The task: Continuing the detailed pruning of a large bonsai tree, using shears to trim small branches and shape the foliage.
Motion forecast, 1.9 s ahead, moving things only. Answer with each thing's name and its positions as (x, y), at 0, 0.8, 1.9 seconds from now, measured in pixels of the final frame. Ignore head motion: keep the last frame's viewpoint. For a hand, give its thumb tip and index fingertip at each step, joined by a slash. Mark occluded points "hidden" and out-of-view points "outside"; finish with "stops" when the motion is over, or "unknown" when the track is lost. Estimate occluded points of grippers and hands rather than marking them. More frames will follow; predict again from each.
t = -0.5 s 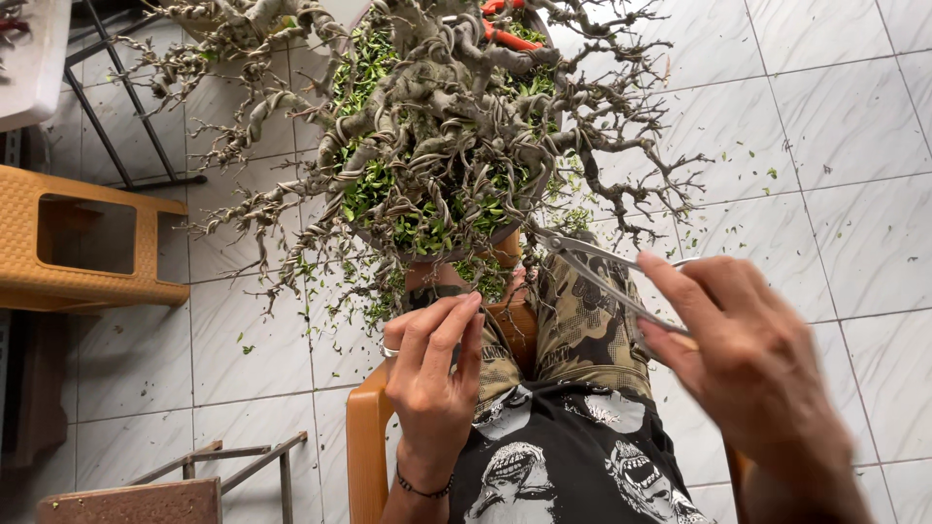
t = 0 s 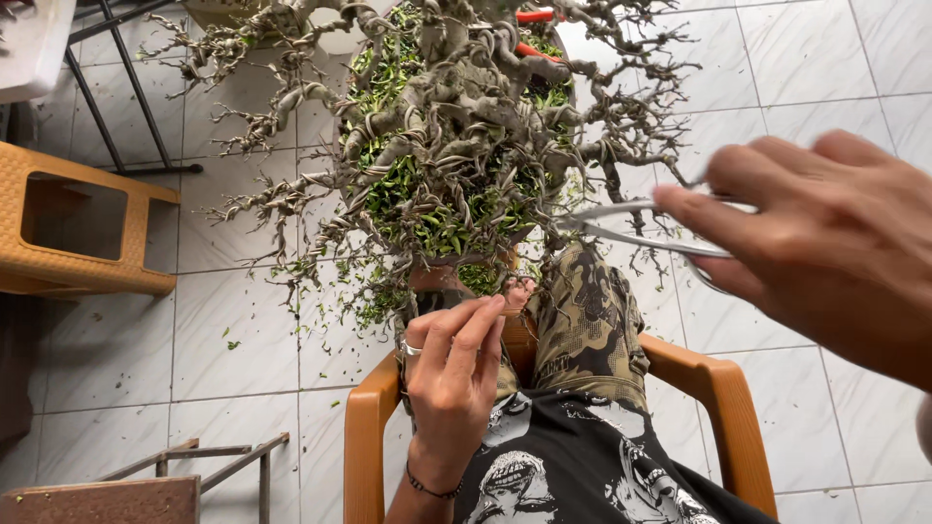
long-handled steel bonsai shears: (626, 226) (591, 178) (587, 168)
right hand: (707, 262)/(675, 193) (665, 196)/(618, 142) (672, 197)/(607, 126)

